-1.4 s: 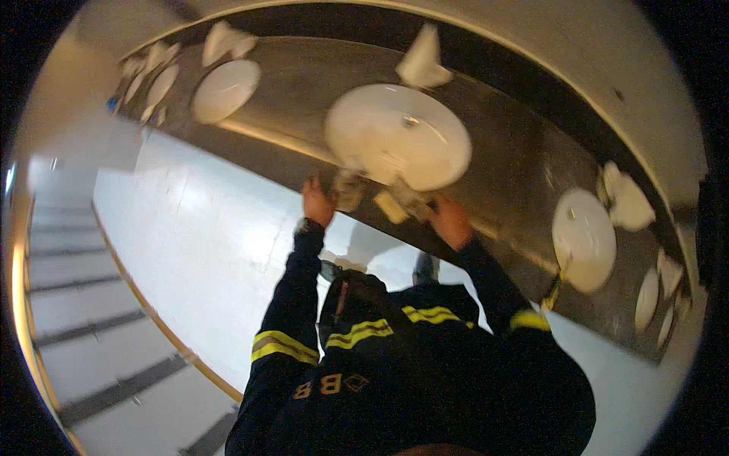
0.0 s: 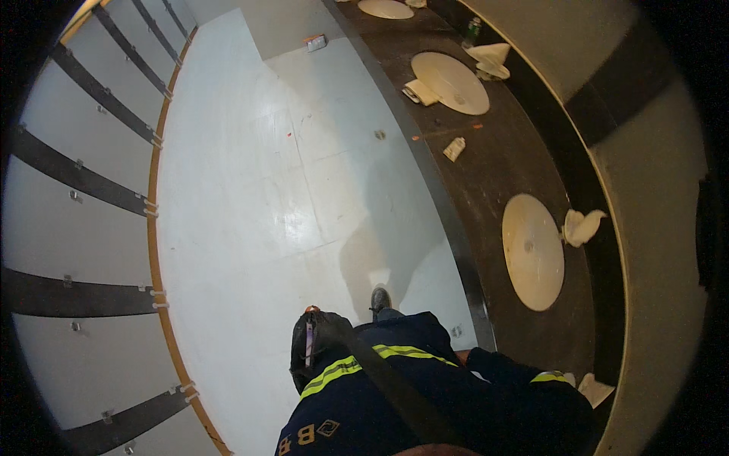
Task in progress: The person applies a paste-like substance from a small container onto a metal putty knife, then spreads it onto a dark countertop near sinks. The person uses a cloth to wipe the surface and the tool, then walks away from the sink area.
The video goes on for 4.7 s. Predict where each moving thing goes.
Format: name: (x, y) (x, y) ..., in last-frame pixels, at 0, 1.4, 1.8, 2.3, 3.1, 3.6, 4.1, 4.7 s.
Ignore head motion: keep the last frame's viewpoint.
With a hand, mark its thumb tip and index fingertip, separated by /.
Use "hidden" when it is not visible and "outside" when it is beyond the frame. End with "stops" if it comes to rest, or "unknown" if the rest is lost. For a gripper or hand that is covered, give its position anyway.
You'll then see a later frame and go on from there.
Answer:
left hand: (290, 362)/(297, 363) (204, 166)/(208, 169) (182, 134)/(185, 135) (173, 57)/(176, 60) (186, 73)/(187, 75) (176, 49)/(177, 51) (184, 48)/(184, 51) (196, 29)/(196, 31)
right hand: (449, 370)/(445, 366) (301, 123)/(302, 129) (283, 84)/(290, 91) (260, 74)/(262, 78) (237, 38)/(239, 38) (233, 32)/(234, 34) (230, 16)/(231, 18) (243, 6)/(243, 7)

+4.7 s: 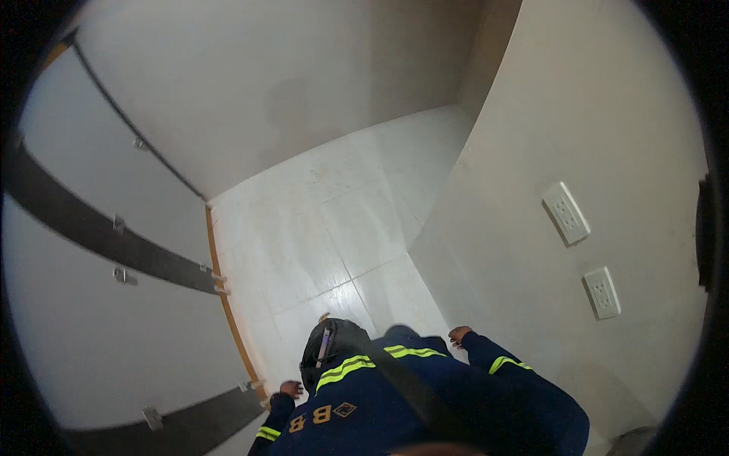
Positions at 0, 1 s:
left hand: (303, 381)/(306, 382) (299, 209)/(300, 213)
right hand: (450, 332)/(449, 336) (410, 188)/(412, 193)

